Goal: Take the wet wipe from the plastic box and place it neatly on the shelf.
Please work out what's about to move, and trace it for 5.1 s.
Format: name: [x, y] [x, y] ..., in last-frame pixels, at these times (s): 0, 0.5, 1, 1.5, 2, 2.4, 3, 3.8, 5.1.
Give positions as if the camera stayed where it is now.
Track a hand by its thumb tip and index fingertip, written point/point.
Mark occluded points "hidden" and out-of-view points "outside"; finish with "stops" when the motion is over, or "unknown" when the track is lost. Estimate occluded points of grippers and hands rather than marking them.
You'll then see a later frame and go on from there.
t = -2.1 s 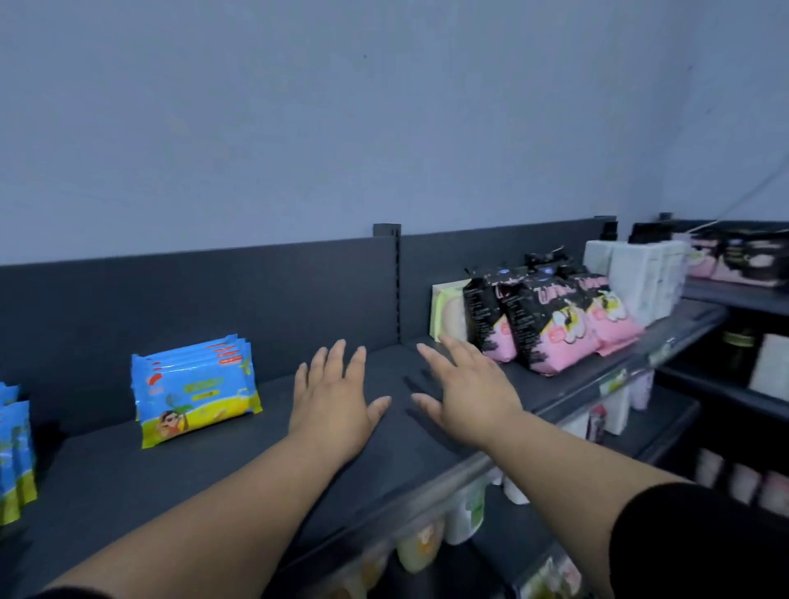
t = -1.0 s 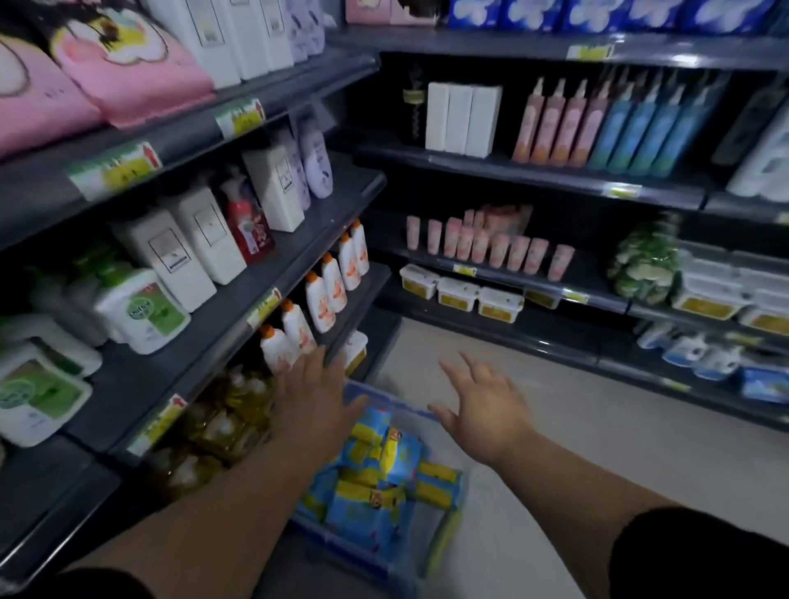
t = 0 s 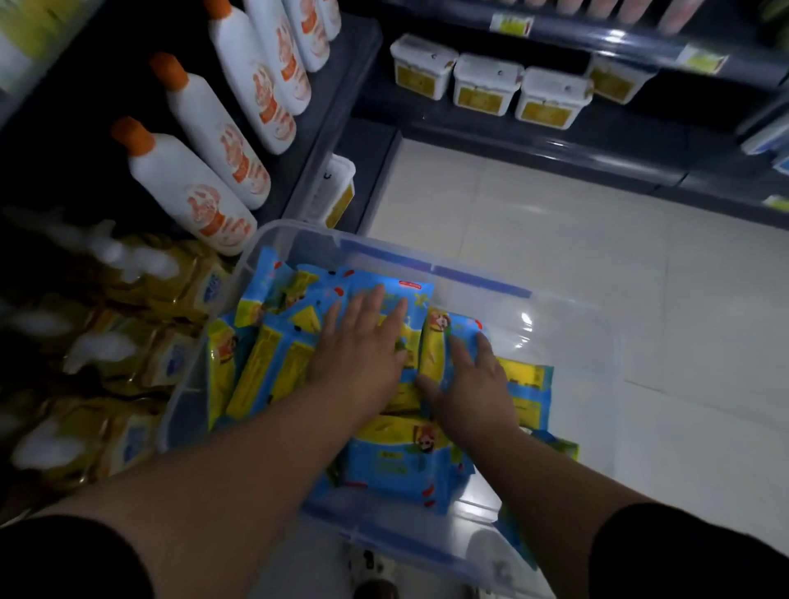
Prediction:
blue and yellow wet wipe pack: [390, 304] [390, 304] [413, 330] [415, 345] [365, 283] hidden hidden hidden hidden
blue and yellow wet wipe pack: [450, 347] [486, 356] [468, 361] [466, 369] [451, 291] hidden hidden hidden hidden
left hand: [407, 339]/[401, 284] [440, 379]/[429, 324] [421, 338]/[399, 282] [405, 350]/[421, 297] [331, 280]/[347, 188] unknown
right hand: [417, 373]/[454, 328] [464, 398]/[494, 331] [446, 412]/[492, 338] [451, 411]/[490, 333] [461, 394]/[482, 230] unknown

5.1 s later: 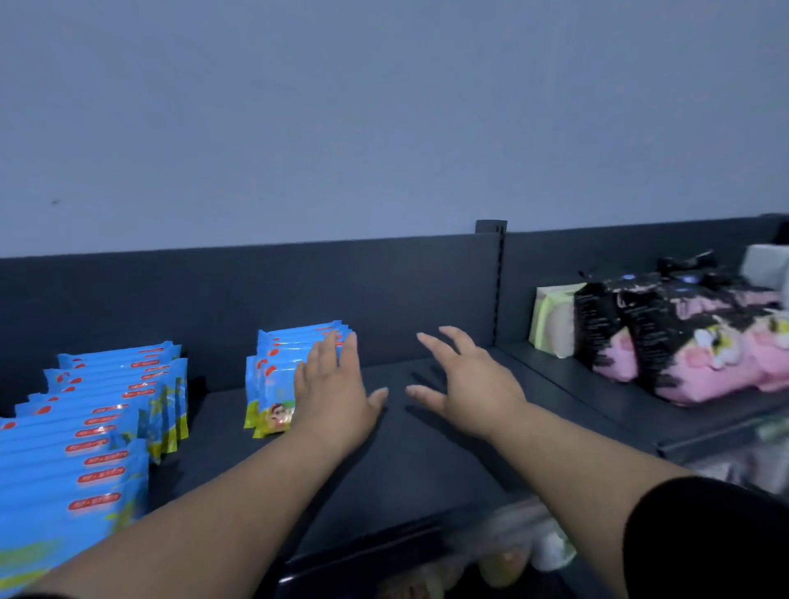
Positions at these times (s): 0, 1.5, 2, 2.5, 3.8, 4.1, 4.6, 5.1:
blue and yellow wet wipe pack: outside outside outside outside outside outside [471, 396] [305, 419]
blue and yellow wet wipe pack: hidden hidden hidden hidden outside outside [546, 365] [356, 395]
left hand: [385, 378]/[346, 325] outside outside outside outside outside/[786, 447] [459, 425]/[443, 301] [307, 387]/[293, 373]
right hand: [407, 386]/[419, 328] outside outside outside outside outside [525, 405]/[532, 300] [368, 392]/[367, 301]

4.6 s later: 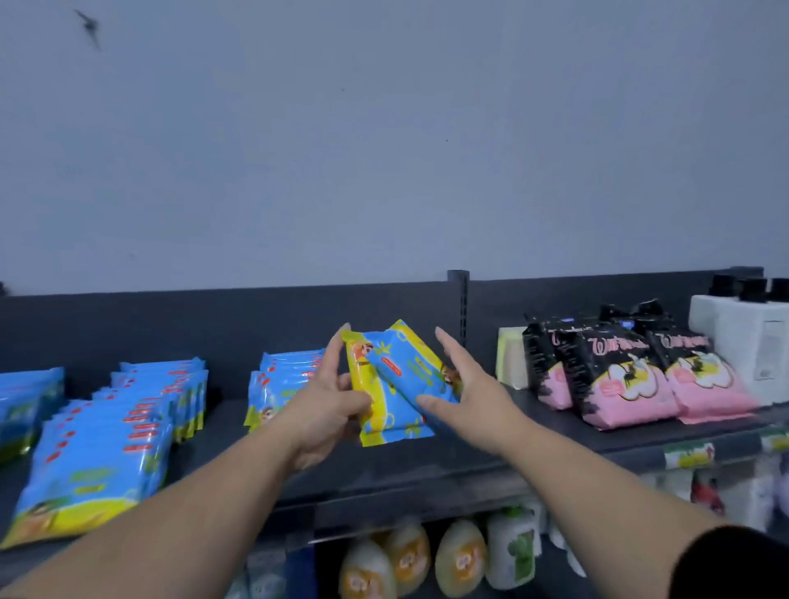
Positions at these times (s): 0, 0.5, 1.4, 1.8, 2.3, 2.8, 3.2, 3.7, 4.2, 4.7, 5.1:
blue and yellow wet wipe pack: [380, 393] [278, 411] [266, 396] [281, 405] [282, 406] [282, 406] hidden hidden hidden hidden hidden
blue and yellow wet wipe pack: [413, 368] [320, 396] [317, 398] [297, 414] [296, 413] [290, 422] stops
left hand: [369, 411]/[365, 328] [281, 388]/[272, 377] [248, 408]/[248, 387] [296, 428]/[248, 399] [298, 428]/[248, 370] [421, 421]/[391, 367] [705, 554]/[651, 469] outside outside outside outside
right hand: [418, 401]/[431, 330] [326, 396]/[333, 329] [342, 394]/[346, 380] [310, 425]/[320, 365] [304, 421]/[318, 367] [431, 416]/[456, 378] [747, 558]/[776, 506] outside outside outside outside

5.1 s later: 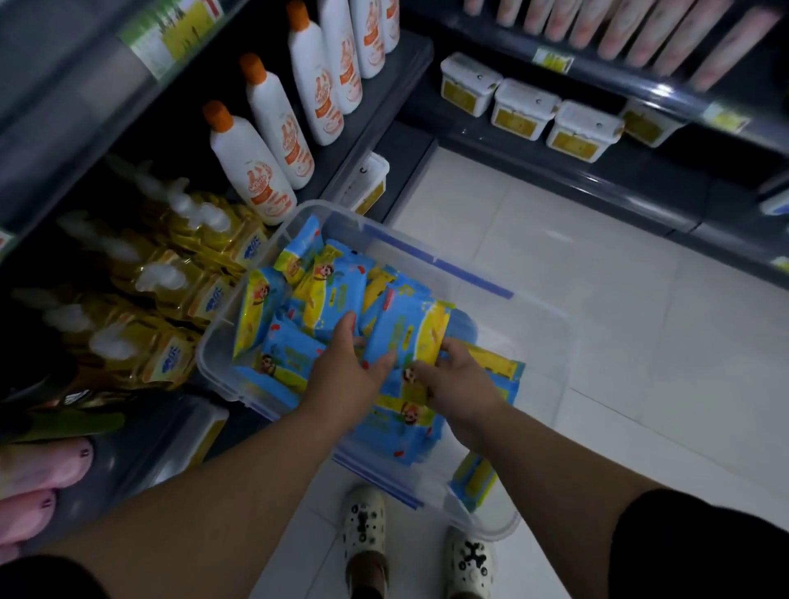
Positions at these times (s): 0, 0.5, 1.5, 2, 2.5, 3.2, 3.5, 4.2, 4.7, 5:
blue and yellow wet wipe pack: [406, 338] [359, 357] hidden hidden hidden hidden hidden hidden hidden hidden
blue and yellow wet wipe pack: [397, 426] [379, 418] hidden hidden hidden hidden hidden hidden hidden hidden
left hand: [392, 349]/[351, 307] [340, 362]/[341, 323] unknown
right hand: [411, 362]/[412, 347] [395, 413]/[396, 384] unknown

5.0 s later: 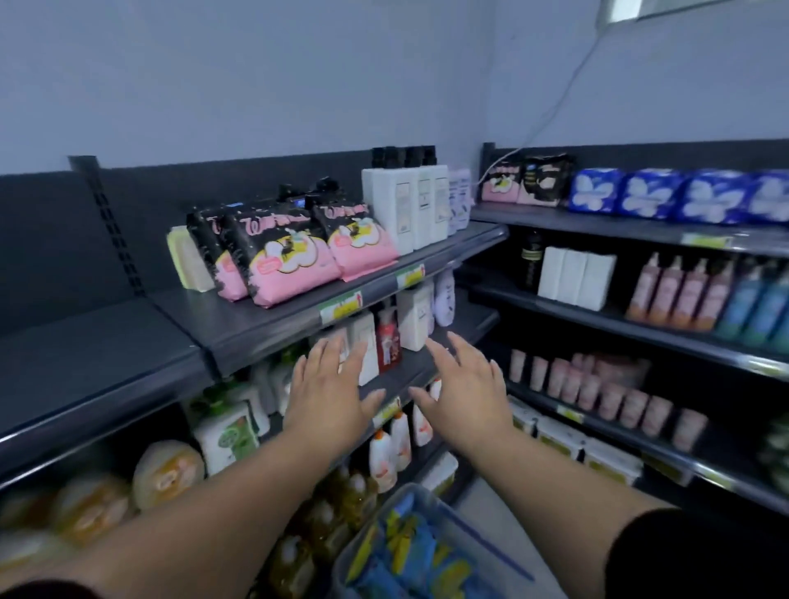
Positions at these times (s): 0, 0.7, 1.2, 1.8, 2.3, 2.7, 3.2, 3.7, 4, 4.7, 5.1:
blue and yellow wet wipe pack: hidden [419, 545] [419, 545] [426, 574] [417, 562] [401, 475] [330, 417] outside outside outside outside
blue and yellow wet wipe pack: hidden [452, 575] [452, 575] [452, 583] [451, 551] [431, 472] [378, 404] [131, 363] outside outside outside
left hand: [385, 379]/[361, 329] [436, 525]/[415, 482] [424, 564]/[415, 529] [435, 589]/[437, 538] [419, 540]/[422, 528] [398, 474]/[391, 449] [332, 424]/[315, 384] outside outside outside outside
right hand: [409, 382]/[427, 333] [491, 539]/[503, 502] [443, 590]/[456, 561] outside/[464, 557] [457, 549]/[456, 526] [453, 497]/[429, 476] [386, 438]/[390, 380] [138, 400]/[165, 318] outside outside outside

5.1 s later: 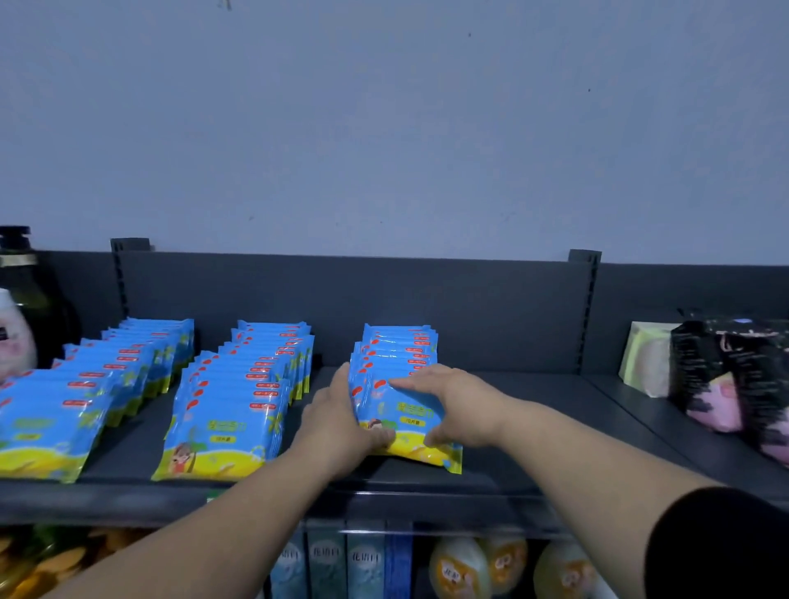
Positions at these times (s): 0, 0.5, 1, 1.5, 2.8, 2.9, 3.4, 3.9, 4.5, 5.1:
blue and yellow wet wipe pack: hidden hidden hidden hidden outside outside outside outside outside [590, 503]
blue and yellow wet wipe pack: outside outside outside outside outside outside outside outside outside [749, 538]
left hand: [398, 429]/[355, 365] [405, 437]/[369, 371] [456, 430]/[424, 362] outside outside outside outside outside outside [563, 513]/[570, 430]
right hand: [426, 437]/[390, 373] [436, 428]/[396, 384] [481, 435]/[487, 367] outside outside outside outside outside outside [751, 568]/[709, 467]

